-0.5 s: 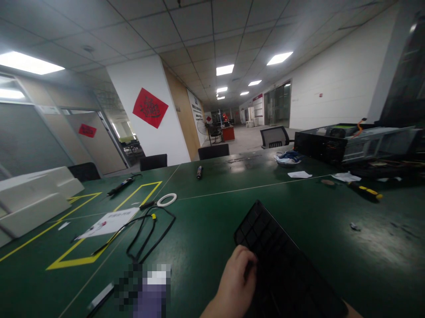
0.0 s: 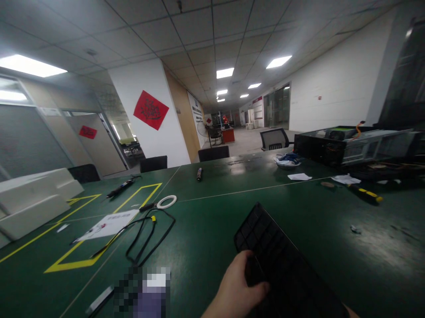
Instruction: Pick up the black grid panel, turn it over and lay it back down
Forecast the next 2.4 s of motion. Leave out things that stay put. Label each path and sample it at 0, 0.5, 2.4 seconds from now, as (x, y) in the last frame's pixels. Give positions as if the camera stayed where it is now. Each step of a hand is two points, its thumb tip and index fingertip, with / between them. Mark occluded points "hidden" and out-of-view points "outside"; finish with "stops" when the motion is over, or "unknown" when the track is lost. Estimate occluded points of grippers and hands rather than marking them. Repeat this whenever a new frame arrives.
black grid panel: (284, 271) (232, 241) (193, 229)
small black device: hidden (272, 272) (293, 239)
left hand: (263, 285)/(254, 254) (220, 243)/(215, 239) unknown

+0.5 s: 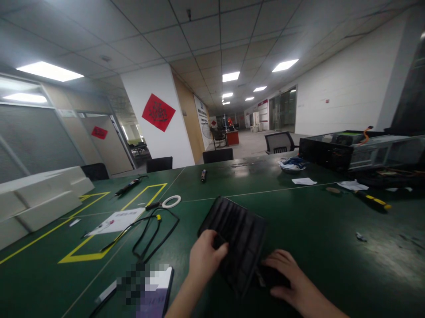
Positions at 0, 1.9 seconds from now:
black grid panel: (234, 242) (196, 229)
small black device: (273, 276) (296, 244)
right hand: (272, 291)/(263, 265) (296, 252)/(292, 236)

